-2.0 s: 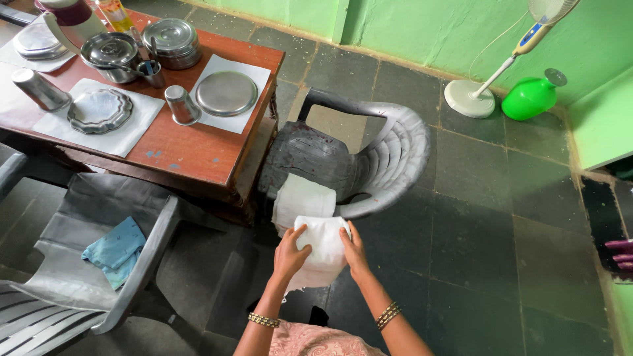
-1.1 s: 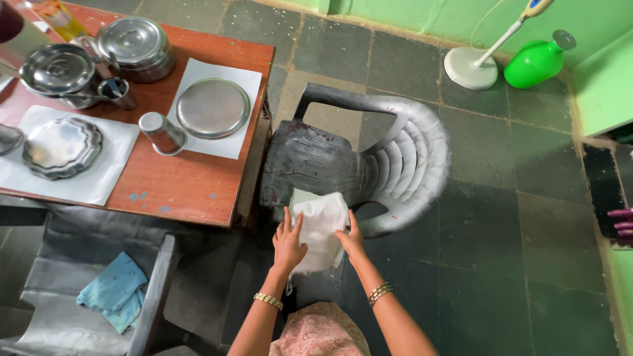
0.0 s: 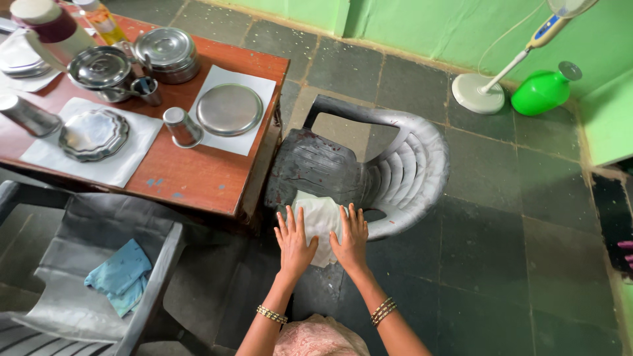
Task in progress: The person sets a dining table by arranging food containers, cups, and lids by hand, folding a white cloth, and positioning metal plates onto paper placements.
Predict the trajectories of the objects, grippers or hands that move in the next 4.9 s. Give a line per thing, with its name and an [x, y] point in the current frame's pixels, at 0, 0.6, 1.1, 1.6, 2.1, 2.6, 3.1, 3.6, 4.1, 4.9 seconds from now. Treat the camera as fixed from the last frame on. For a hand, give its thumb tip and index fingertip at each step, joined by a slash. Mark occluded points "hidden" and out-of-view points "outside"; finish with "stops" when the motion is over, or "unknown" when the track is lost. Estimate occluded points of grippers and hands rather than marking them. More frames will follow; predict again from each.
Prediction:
steel tumbler: [183, 128] [183, 128] [183, 128] [183, 128] [183, 128] [183, 128] [188, 116] [187, 122] [160, 143] [159, 152]
left hand: [317, 239]/[299, 208] [301, 258]/[273, 234] [251, 257]/[252, 255] [181, 226]/[177, 245] [184, 204]/[171, 204] [195, 159]/[171, 131] [198, 127]/[186, 100] [194, 129]/[187, 103] [160, 148]/[154, 120] [195, 132]/[186, 101]
right hand: [331, 232]/[343, 206] [318, 250]/[323, 227] [279, 247]/[285, 249] [222, 219]/[241, 233] [219, 198]/[223, 195] [221, 162]/[223, 148] [226, 148]/[229, 135] [217, 143]/[219, 131] [203, 137]/[205, 126] [228, 133]/[235, 119]

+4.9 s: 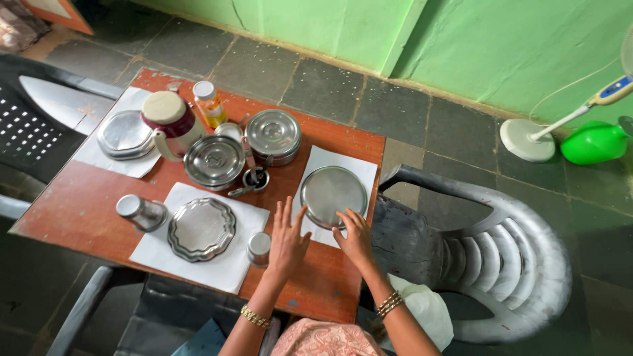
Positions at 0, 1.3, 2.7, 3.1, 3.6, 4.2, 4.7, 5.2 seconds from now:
round steel plate: [333, 197] [333, 199] [336, 208] [344, 213] [361, 243] [342, 243] [282, 260] [199, 271]
left hand: [309, 235]/[303, 206] [313, 205]/[297, 201] [311, 217]/[303, 212] [308, 213]/[309, 205] [313, 233]/[321, 220] [314, 250]/[308, 251] [248, 267]/[248, 270] [170, 300]/[177, 297]
right hand: [334, 228]/[339, 212] [346, 209]/[361, 193] [363, 214]/[369, 208] [393, 209]/[384, 208] [411, 229]/[393, 218] [395, 225]/[370, 221] [322, 235]/[316, 226] [271, 251]/[277, 229]

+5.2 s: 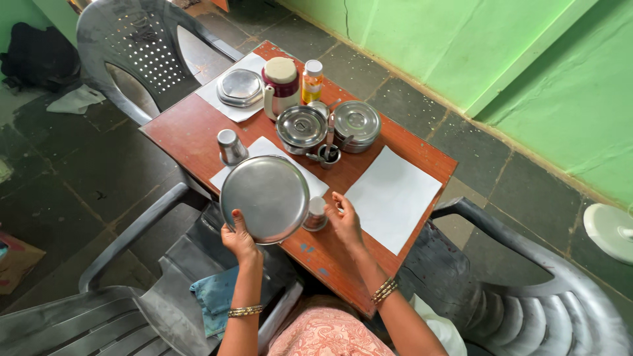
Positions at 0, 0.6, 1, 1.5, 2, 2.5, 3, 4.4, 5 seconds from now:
steel tumbler: [315, 213] [313, 211] [353, 200] [385, 203] [393, 204] stops
round steel plate: [264, 199] [254, 200] [273, 200] [290, 203] [296, 207] [283, 195] [278, 187] [270, 182] [270, 182]
left hand: [236, 212]/[238, 216] [234, 213]/[229, 218] [250, 209]/[247, 213] [266, 207]/[261, 211] [269, 207]/[267, 210] [266, 198]/[244, 195] [262, 195]/[239, 188] [297, 203]/[296, 196] [317, 209]/[313, 191]
right hand: [325, 206]/[333, 194] [306, 220]/[317, 190] [347, 204]/[369, 182] [378, 204]/[404, 187] [334, 204]/[348, 187] [304, 202]/[319, 185] [297, 194]/[312, 177] [296, 203]/[296, 191] [321, 202]/[312, 190]

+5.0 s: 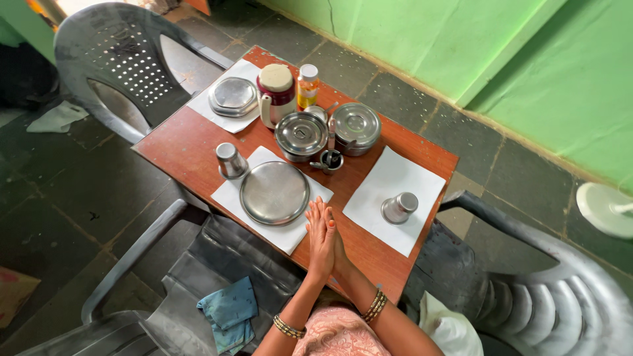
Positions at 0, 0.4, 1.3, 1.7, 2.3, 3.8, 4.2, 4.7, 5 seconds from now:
left hand: [327, 221]/[321, 202] [328, 216]/[322, 197] [281, 224]/[263, 210] [282, 228]/[268, 215] [312, 267]/[311, 249] outside outside outside outside
right hand: [331, 215]/[319, 200] [346, 221]/[325, 212] [328, 215]/[335, 203] [311, 224]/[313, 211] [326, 266]/[327, 250] outside/[242, 354] outside outside outside

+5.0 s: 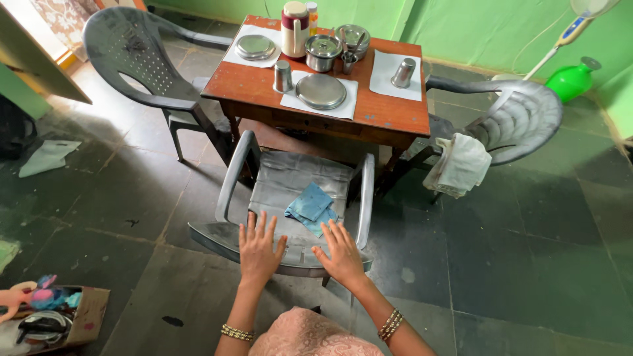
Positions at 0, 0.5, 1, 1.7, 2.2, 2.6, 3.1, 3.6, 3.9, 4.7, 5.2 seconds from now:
steel tumbler: [283, 76] [283, 76] [283, 76] [283, 76] [283, 76] [283, 76] [283, 76] [283, 76] [283, 76] [301, 89] [287, 55]
left hand: [284, 236]/[273, 217] [288, 233]/[280, 224] [263, 222]/[255, 202] [195, 170]/[185, 136] [200, 120]/[195, 88] [206, 92]/[203, 64] [221, 70]/[222, 49] [235, 72]/[240, 51] [249, 72]/[253, 53] [272, 82]/[277, 66] [265, 77]/[268, 62]
right hand: [314, 248]/[324, 223] [316, 238]/[329, 224] [294, 215]/[308, 202] [224, 163]/[240, 143] [224, 119]/[237, 97] [230, 97]/[243, 78] [240, 76]/[253, 58] [250, 78]/[263, 63] [263, 78]/[275, 64] [300, 100]/[318, 88] [285, 68]/[300, 54]

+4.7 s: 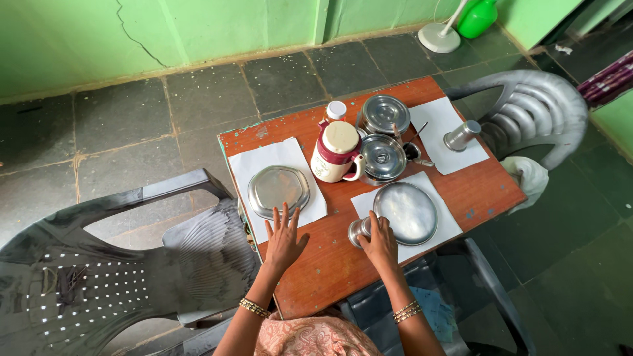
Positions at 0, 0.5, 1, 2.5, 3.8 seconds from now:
steel tumbler: [361, 230] [331, 208] [279, 148] [284, 154] [284, 154]
hexagonal steel plate: [278, 191] [278, 191] [278, 191] [285, 199] [312, 219]
left hand: [308, 236]/[296, 208] [286, 228]/[272, 204] [279, 220]/[264, 198] [276, 210]/[253, 191] [301, 216]/[277, 202]
right hand: [359, 238]/[372, 211] [330, 219]/[342, 193] [282, 162]/[290, 135] [299, 206]/[314, 184] [331, 219]/[341, 210]

